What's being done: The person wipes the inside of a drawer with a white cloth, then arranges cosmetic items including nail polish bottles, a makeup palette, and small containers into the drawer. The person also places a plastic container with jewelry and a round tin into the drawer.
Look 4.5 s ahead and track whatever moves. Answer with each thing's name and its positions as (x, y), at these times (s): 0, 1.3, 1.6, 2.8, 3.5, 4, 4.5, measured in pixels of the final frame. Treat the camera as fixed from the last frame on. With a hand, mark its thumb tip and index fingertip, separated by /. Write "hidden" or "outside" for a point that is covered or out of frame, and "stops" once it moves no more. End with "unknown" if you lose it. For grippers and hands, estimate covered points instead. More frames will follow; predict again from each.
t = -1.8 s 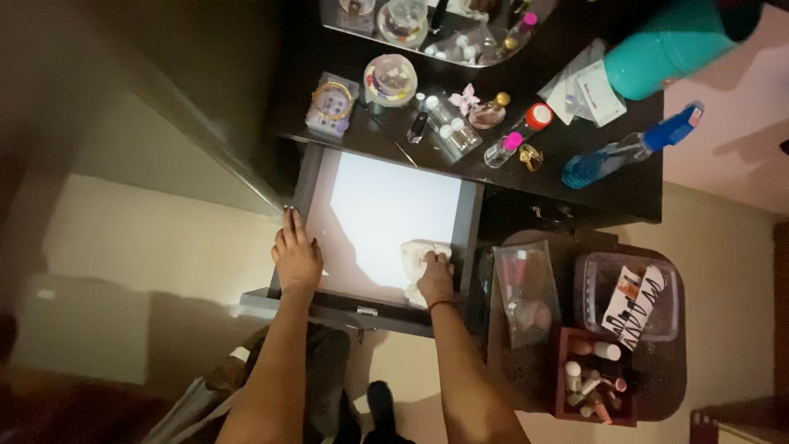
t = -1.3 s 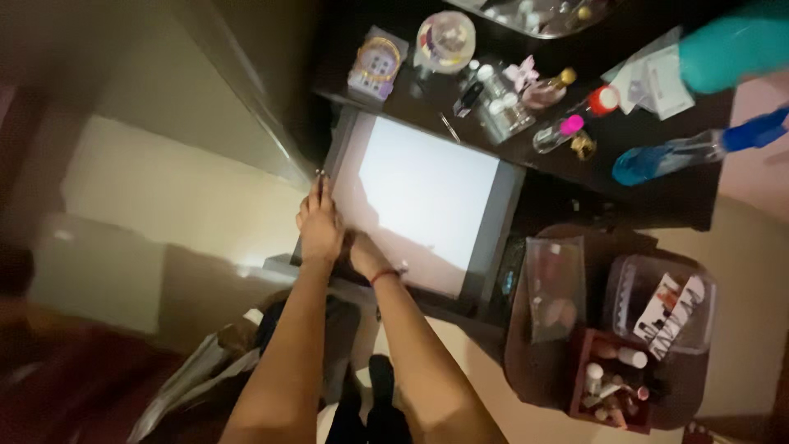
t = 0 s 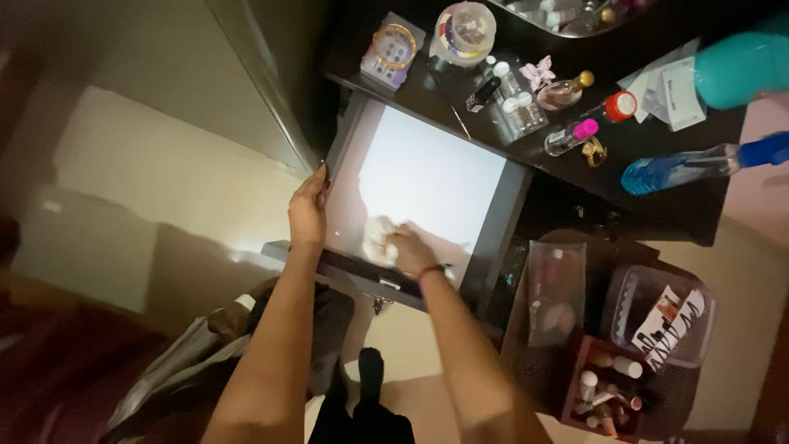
white cloth: (382, 242) (386, 141) (424, 146) (418, 239) (324, 226) (419, 269) (514, 190)
left hand: (319, 191)/(323, 165) (323, 203)/(325, 162) (327, 201)/(323, 164) (385, 226)/(376, 206) (375, 209)/(370, 191) (389, 221)/(383, 204) (429, 259)/(428, 240)
right hand: (399, 253)/(381, 243) (393, 151)/(376, 134) (431, 152)/(421, 132) (422, 254)/(418, 247) (357, 217)/(371, 197) (422, 271)/(420, 257) (505, 204)/(521, 190)

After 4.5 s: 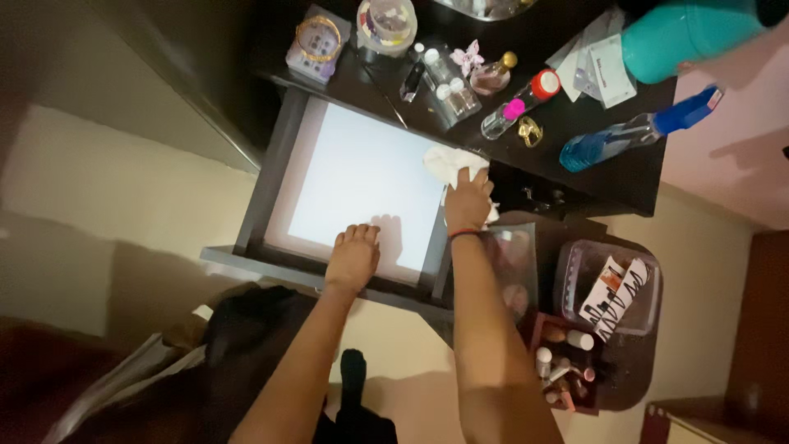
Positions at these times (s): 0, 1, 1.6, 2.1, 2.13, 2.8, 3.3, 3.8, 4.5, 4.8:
white cloth: (456, 173) (429, 254) (458, 181) (459, 183) (459, 186) (466, 184) (430, 236) (425, 279) (237, 251) (305, 284)
left hand: (376, 249)/(374, 231) (371, 253)/(367, 231) (372, 254)/(367, 232) (372, 253)/(367, 231) (372, 253)/(368, 231) (387, 253)/(380, 238) (395, 273)/(392, 260) (376, 261)/(373, 248) (301, 213)/(305, 201) (329, 233)/(330, 221)
right hand: (450, 187)/(464, 172) (430, 285)/(441, 255) (452, 163)/(473, 161) (443, 190)/(481, 163) (442, 195)/(479, 167) (454, 209)/(469, 176) (437, 256)/(426, 236) (441, 278)/(437, 270) (261, 268)/(268, 245) (318, 294)/(320, 265)

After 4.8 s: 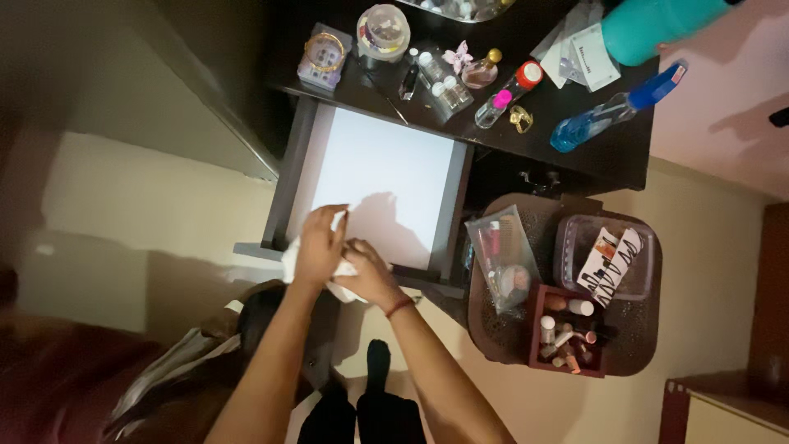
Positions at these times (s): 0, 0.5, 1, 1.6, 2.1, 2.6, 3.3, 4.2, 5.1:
white cloth: (323, 269) (394, 264) (289, 218) (257, 221) (287, 128) (267, 206) (296, 128) (280, 177) (306, 230)
left hand: (344, 218)/(344, 207) (359, 239)/(346, 223) (308, 232)/(284, 215) (263, 248)/(214, 236) (269, 247)/(251, 206) (271, 249)/(244, 211) (280, 239)/(257, 215) (286, 227)/(256, 211) (191, 246)/(188, 223)
right hand: (336, 278)/(336, 251) (400, 272)/(392, 254) (296, 226)/(299, 222) (292, 230)/(255, 223) (319, 137)/(290, 109) (300, 223)/(264, 208) (319, 143)/(308, 112) (308, 204)/(280, 171) (326, 232)/(302, 213)

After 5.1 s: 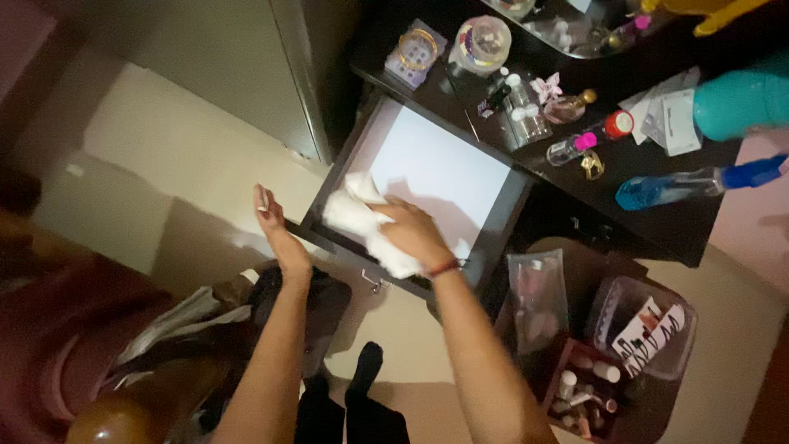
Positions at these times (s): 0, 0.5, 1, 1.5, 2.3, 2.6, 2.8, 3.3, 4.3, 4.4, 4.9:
white cloth: (366, 222) (390, 265) (521, 245) (515, 208) (517, 215) (452, 279) (481, 198) (475, 188) (473, 207) (472, 195) (430, 253)
left hand: (259, 208)/(255, 183) (365, 228)/(353, 202) (452, 278)/(446, 251) (448, 281)/(439, 252) (445, 281)/(439, 252) (437, 286)/(437, 238) (409, 240)/(399, 206) (375, 194)/(356, 162) stops
right hand: (385, 229)/(366, 204) (394, 300)/(380, 265) (507, 257)/(534, 233) (506, 203)/(538, 189) (503, 228)/(524, 212) (456, 261)/(454, 251) (464, 214)/(489, 192) (453, 199)/(484, 176) (459, 237)/(468, 218) (462, 221)/(468, 197) (436, 262)/(435, 258)

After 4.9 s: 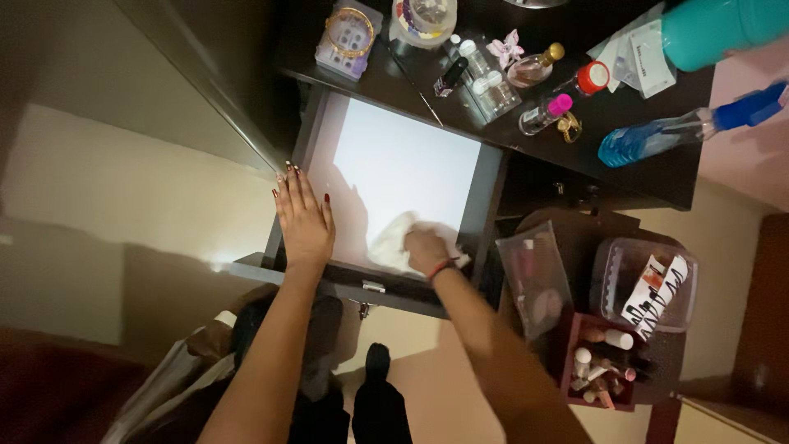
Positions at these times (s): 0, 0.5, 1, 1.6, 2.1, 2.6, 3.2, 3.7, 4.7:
white cloth: (404, 245) (417, 261) (349, 267) (426, 270) (489, 238) (639, 250) (628, 159) (654, 176) (654, 176)
left hand: (325, 199)/(297, 171) (319, 198)/(294, 170) (317, 207)/(293, 182) (320, 208)/(293, 180) (459, 232)/(458, 226) (625, 231)/(602, 212) (617, 199)/(603, 167) (630, 226)/(627, 215) (608, 346)/(605, 337)
right hand: (413, 253)/(411, 248) (410, 255)/(419, 253) (316, 252)/(316, 233) (422, 274)/(410, 255) (475, 268)/(484, 238) (647, 276)/(653, 248) (623, 177)/(632, 164) (676, 215)/(673, 206) (630, 354)/(627, 344)

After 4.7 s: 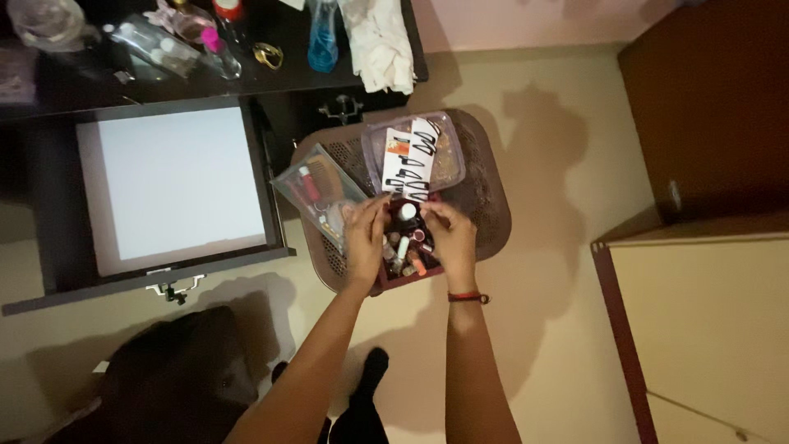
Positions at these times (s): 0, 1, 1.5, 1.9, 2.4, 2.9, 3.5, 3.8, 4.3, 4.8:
small clear bottle with white cap: (377, 242) (377, 242) (377, 242) (386, 243) (363, 204) (237, 110) (202, 68) (201, 69) (216, 126) (321, 170)
clear plastic packet of small bottles: (158, 47) (158, 47) (158, 47) (158, 47) (158, 47) (158, 47) (158, 47) (160, 31) (163, 67) (257, 121)
left hand: (383, 210)/(386, 204) (375, 244)/(365, 228) (367, 245)/(363, 235) (356, 239)/(353, 229) (340, 224)/(340, 207) (236, 168)/(222, 140) (177, 123)/(170, 99) (180, 123)/(173, 102) (188, 121)/(154, 89) (302, 163)/(281, 135)
right hand: (427, 209)/(425, 202) (435, 227)/(432, 221) (404, 241)/(402, 232) (381, 255)/(393, 238) (365, 212)/(361, 204) (221, 116)/(229, 112) (202, 76)/(218, 35) (194, 73)/(213, 50) (202, 126)/(218, 92) (315, 178)/(318, 140)

